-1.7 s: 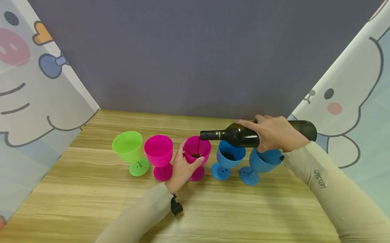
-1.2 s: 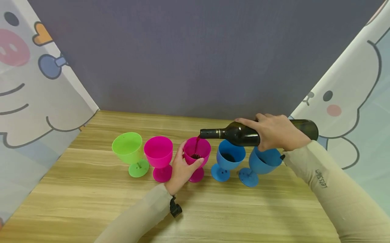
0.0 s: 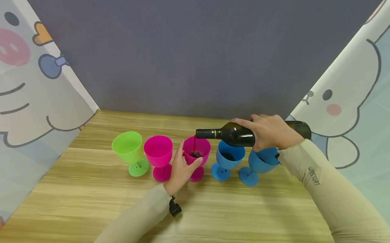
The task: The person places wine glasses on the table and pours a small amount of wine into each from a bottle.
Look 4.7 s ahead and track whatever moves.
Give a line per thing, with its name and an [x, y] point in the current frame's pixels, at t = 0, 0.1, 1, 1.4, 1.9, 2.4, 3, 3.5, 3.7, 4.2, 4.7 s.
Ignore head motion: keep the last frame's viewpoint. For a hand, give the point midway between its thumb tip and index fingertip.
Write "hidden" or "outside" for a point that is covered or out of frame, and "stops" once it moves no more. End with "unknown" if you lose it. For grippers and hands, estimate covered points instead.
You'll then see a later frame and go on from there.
dark green wine bottle: [254, 134] [254, 134] [252, 133] [249, 133] [245, 131] [240, 129] [231, 127] [225, 129] [223, 129] [216, 129] [215, 128]
left hand: [192, 150] [191, 149] [190, 152] [189, 156] [188, 161] [184, 164] [180, 167] [173, 170] [164, 169] [146, 160] [148, 153]
right hand: [245, 135] [246, 135] [244, 133] [241, 134] [237, 132] [231, 131] [222, 129] [217, 130] [216, 130] [209, 131] [207, 130]

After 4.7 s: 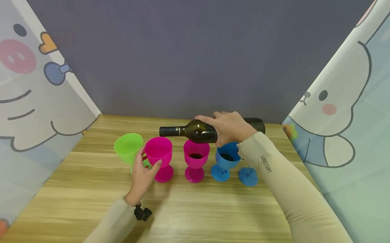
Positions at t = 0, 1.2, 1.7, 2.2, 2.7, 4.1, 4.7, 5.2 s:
left hand: [149, 155] [157, 152] stops

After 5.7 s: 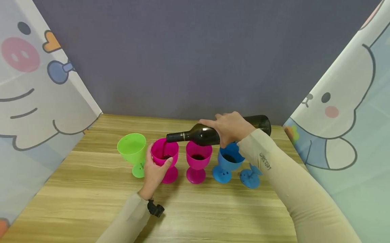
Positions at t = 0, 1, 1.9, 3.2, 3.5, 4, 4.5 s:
left hand: [161, 152] [160, 151] [160, 152] [160, 153] [159, 153] [157, 157] [146, 173]

